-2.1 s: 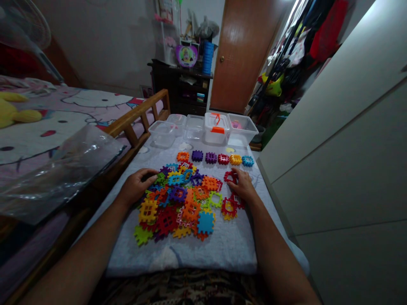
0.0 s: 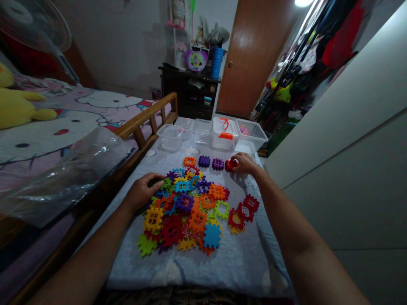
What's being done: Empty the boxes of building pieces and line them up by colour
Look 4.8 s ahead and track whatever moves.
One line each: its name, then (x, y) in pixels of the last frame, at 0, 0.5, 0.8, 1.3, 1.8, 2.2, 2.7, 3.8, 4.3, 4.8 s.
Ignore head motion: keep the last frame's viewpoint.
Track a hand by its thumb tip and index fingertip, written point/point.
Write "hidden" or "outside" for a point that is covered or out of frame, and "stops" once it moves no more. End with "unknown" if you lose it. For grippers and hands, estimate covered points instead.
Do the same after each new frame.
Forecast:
orange building tile: (217, 192) (217, 192) (217, 192) (217, 192) (217, 192) (215, 191) (223, 191) stops
right hand: (233, 169)/(231, 161) (238, 170)/(238, 158) (248, 196)/(247, 188) (237, 227)/(238, 197) (231, 201)/(231, 185) (219, 196)/(214, 182) (227, 192)/(224, 185) (230, 182)/(231, 173) (230, 183)/(229, 177) (222, 192)/(228, 180)

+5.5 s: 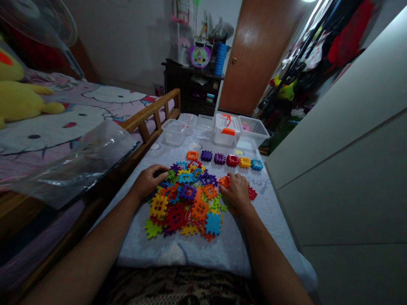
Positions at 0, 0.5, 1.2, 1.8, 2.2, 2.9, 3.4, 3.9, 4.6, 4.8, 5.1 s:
orange building tile: (225, 181) (226, 178) (226, 178) (217, 160) (195, 151) (191, 153) stops
red tile with white window: (195, 165) (195, 165) (195, 165) (195, 165) hidden hidden hidden (206, 179) (222, 182) stops
left hand: (170, 173)/(169, 172) (169, 174)/(169, 172) (169, 174)/(169, 172) (168, 174)/(169, 172) (168, 174)/(169, 173) (168, 174)/(169, 172) (169, 173)/(172, 172) (168, 172)/(171, 171) (180, 168)/(182, 164) (182, 169)/(186, 163) (183, 168)/(190, 163)
right hand: (221, 185)/(227, 177) (225, 183)/(228, 169) (224, 184)/(228, 172) (215, 166)/(218, 157) (193, 157)/(196, 149) (190, 156)/(193, 145) (196, 166)/(197, 160) (214, 184)/(212, 186) (219, 179)/(217, 176) (221, 179)/(218, 178) (219, 180)/(217, 181)

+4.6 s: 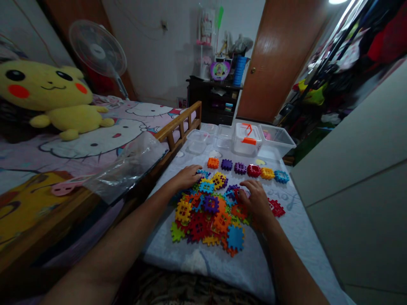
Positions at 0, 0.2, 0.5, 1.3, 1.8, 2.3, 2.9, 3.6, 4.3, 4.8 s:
light blue building tile: (207, 186) (207, 186) (207, 186) (212, 192) (214, 189) (215, 186) (209, 182) (209, 188) (196, 162) (197, 165)
left hand: (202, 176)/(203, 171) (204, 177)/(207, 171) (205, 176)/(211, 171) (207, 190)/(216, 190) (227, 193)/(226, 188) (214, 193)/(220, 184) (206, 189)/(215, 177) (202, 197)/(214, 188) (193, 169)/(198, 160) (192, 172)/(197, 163)

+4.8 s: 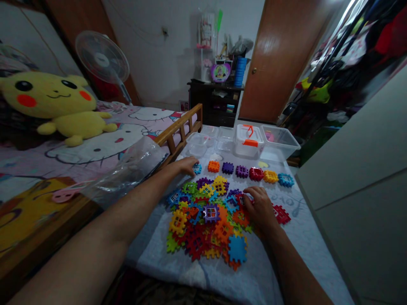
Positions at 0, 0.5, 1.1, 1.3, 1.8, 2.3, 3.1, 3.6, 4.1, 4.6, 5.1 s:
yellow building tile: (220, 186) (220, 186) (220, 186) (220, 186) (220, 186) (220, 186) (220, 186) (219, 186) (220, 187) (235, 194) (243, 199)
left hand: (192, 176)/(198, 166) (195, 173)/(200, 165) (196, 172)/(202, 164) (196, 171)/(202, 164) (196, 172)/(201, 164) (197, 171)/(204, 158) (203, 193)/(210, 186) (207, 190)/(217, 181) (215, 190)/(220, 189) (228, 193)/(230, 190) (217, 189)/(218, 183)
right hand: (245, 195)/(241, 195) (246, 195)/(242, 195) (246, 195)/(242, 195) (246, 196)/(242, 195) (246, 196)/(242, 195) (251, 196)/(245, 193) (237, 210)/(229, 197) (239, 211)/(228, 196) (233, 206)/(229, 196) (239, 196)/(238, 188) (239, 200)/(240, 190)

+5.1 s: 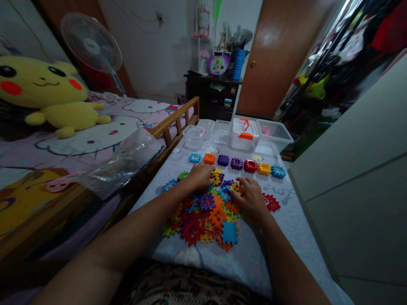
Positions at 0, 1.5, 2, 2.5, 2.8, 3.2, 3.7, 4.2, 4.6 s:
left hand: (212, 180)/(214, 175) (213, 174)/(217, 171) (186, 170)/(184, 169) (182, 169)/(182, 169) stops
right hand: (233, 190)/(235, 181) (230, 194)/(230, 179) (228, 198)/(228, 181) (232, 199)/(230, 180) (240, 192)/(240, 175) (243, 197)/(242, 180) (244, 196)/(243, 184) stops

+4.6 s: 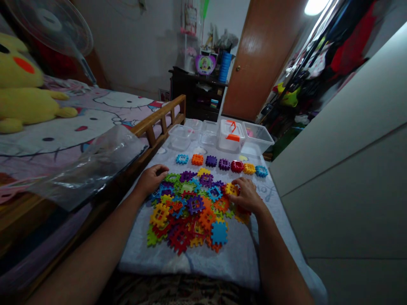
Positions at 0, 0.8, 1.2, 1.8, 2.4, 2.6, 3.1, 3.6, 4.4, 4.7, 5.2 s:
yellow building tile: (231, 190) (251, 166) stops
red tile with white window: hidden (227, 192) (227, 192) (227, 192) (226, 191) (227, 191) (235, 183) stops
red tile with white window: (251, 199) (251, 199) (251, 199) (251, 199) (247, 194) (246, 192) (244, 188) (245, 188) (244, 188) (246, 190) (241, 183)
right hand: (229, 195)/(231, 185) (251, 171)/(249, 162) (249, 172)/(248, 162) (252, 173)/(251, 164) (236, 193)/(230, 188) (239, 192)/(233, 184) (236, 191)/(236, 182) (236, 195)/(240, 182) (248, 184)/(244, 186) (245, 190)/(247, 178) (238, 186)/(241, 178)

